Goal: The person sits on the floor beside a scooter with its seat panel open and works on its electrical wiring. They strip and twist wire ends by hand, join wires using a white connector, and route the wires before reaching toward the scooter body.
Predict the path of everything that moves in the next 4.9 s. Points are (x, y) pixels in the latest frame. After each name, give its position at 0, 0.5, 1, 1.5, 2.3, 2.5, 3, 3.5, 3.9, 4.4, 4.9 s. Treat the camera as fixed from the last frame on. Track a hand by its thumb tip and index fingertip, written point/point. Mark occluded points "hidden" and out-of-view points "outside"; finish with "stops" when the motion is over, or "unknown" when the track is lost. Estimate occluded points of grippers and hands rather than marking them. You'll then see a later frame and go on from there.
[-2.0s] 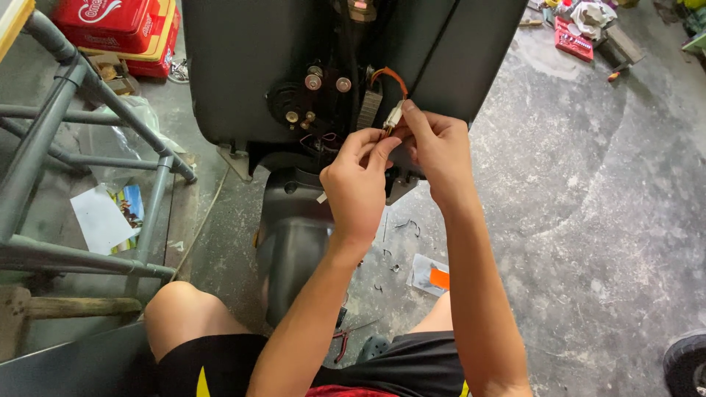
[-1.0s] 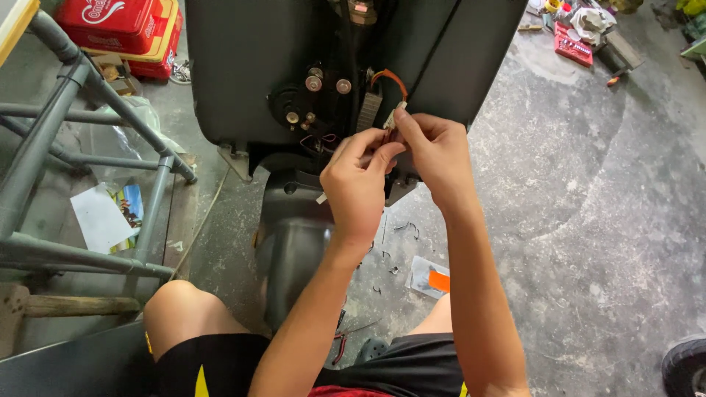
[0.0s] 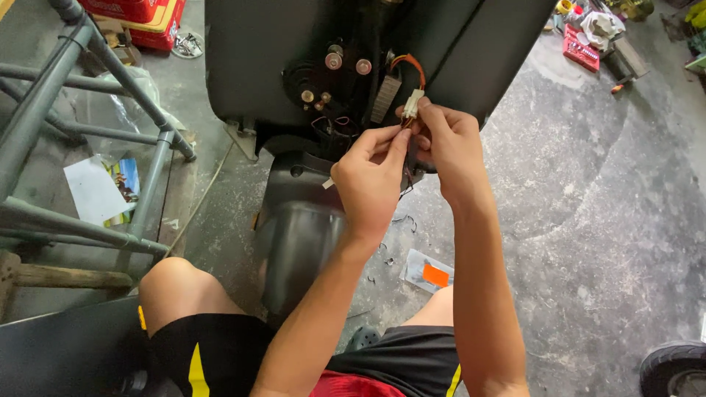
left hand: (404, 131)/(399, 124) (403, 130)/(397, 122) (405, 129)/(398, 123) (394, 128)/(390, 122) (398, 128)/(391, 127) (399, 127)/(392, 126) (397, 125)/(390, 122) (394, 123)/(388, 117) (399, 121)/(379, 124) (365, 146)/(359, 136) (366, 275)/(367, 263)
right hand: (423, 100)/(401, 116) (431, 102)/(434, 103) (417, 117)/(418, 111) (411, 94)/(419, 132) (413, 94)/(408, 128) (414, 94)/(410, 127) (415, 95)/(412, 126) (413, 98)/(414, 125) (414, 99)/(413, 123) (423, 94)/(422, 121) (509, 229)/(494, 241)

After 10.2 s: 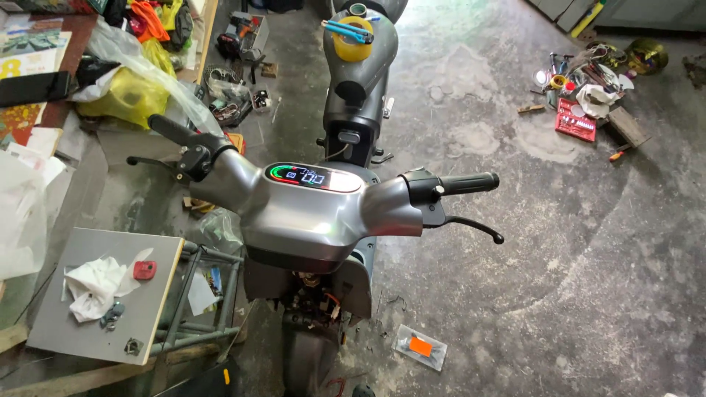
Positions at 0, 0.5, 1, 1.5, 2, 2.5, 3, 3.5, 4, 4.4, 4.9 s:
small black module with thin wire leads: hidden hidden hidden (325, 358) (359, 375) (382, 367) (383, 349) (384, 346) (373, 355) (366, 373) (371, 368)
black sleeved cable: hidden hidden hidden (354, 289) (354, 289) (354, 289) (354, 289) (354, 289) (354, 289) (357, 300) (367, 313)

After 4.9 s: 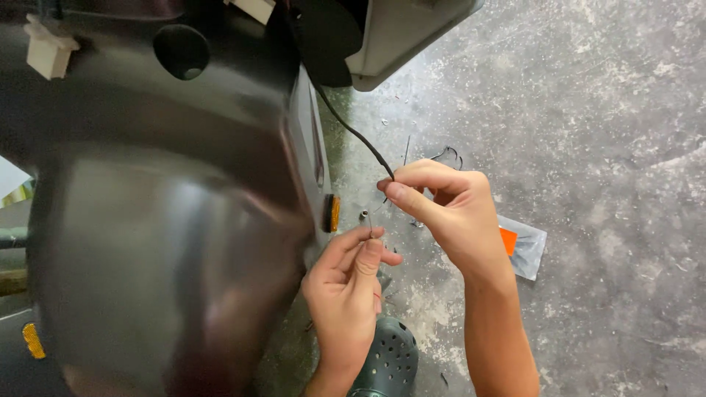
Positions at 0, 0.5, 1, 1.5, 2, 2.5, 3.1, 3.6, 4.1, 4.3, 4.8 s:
small black module with thin wire leads: (376, 280) (388, 268) (390, 264) (397, 264) (396, 263) (394, 264) (393, 252) (392, 242) (380, 230) (384, 228) (378, 246)
left hand: (374, 242)/(382, 232) (380, 229)/(382, 223) (381, 220)/(381, 208) (384, 222)/(383, 202) (377, 217)/(381, 207) (374, 214)/(374, 207) (378, 223)/(378, 212) (372, 215)/(375, 206) (400, 246)/(371, 196) (382, 254)/(374, 222) (346, 255)/(364, 244)
right hand: (392, 192)/(389, 188) (391, 195)/(390, 189) (389, 201)/(386, 196) (393, 201)/(389, 200) (390, 203)/(387, 195) (373, 272)/(380, 254) (398, 231)/(404, 205) (405, 224)/(404, 212) (402, 227)/(404, 214) (405, 227)/(407, 212) (402, 230)/(404, 206)

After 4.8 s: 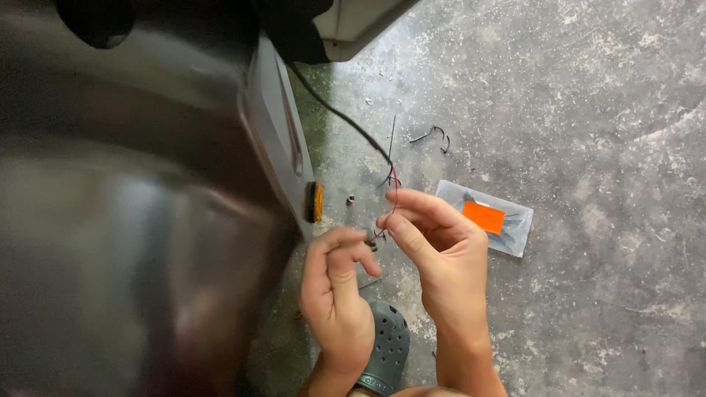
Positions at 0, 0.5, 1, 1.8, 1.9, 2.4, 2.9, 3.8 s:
small black module with thin wire leads: (371, 239) (367, 238) (376, 267) (335, 281) (330, 249) hidden hidden hidden
black sleeved cable: (344, 117) (318, 102) (318, 102) (318, 102) (318, 102) (331, 117) (337, 171) hidden
left hand: (338, 250)/(356, 239) (349, 230)/(361, 217) (369, 242)/(368, 233) (358, 261)/(350, 249) (352, 267)/(345, 255) (341, 335)/(334, 327) (247, 316)/(241, 301) (4, 318)/(18, 301)
right hand: (395, 222)/(396, 197) (382, 220)/(413, 162) (392, 227)/(381, 227) (396, 212)/(396, 199) (368, 166)/(373, 133) (353, 181)/(357, 170) (359, 243)/(355, 189) (346, 70)/(346, 33)

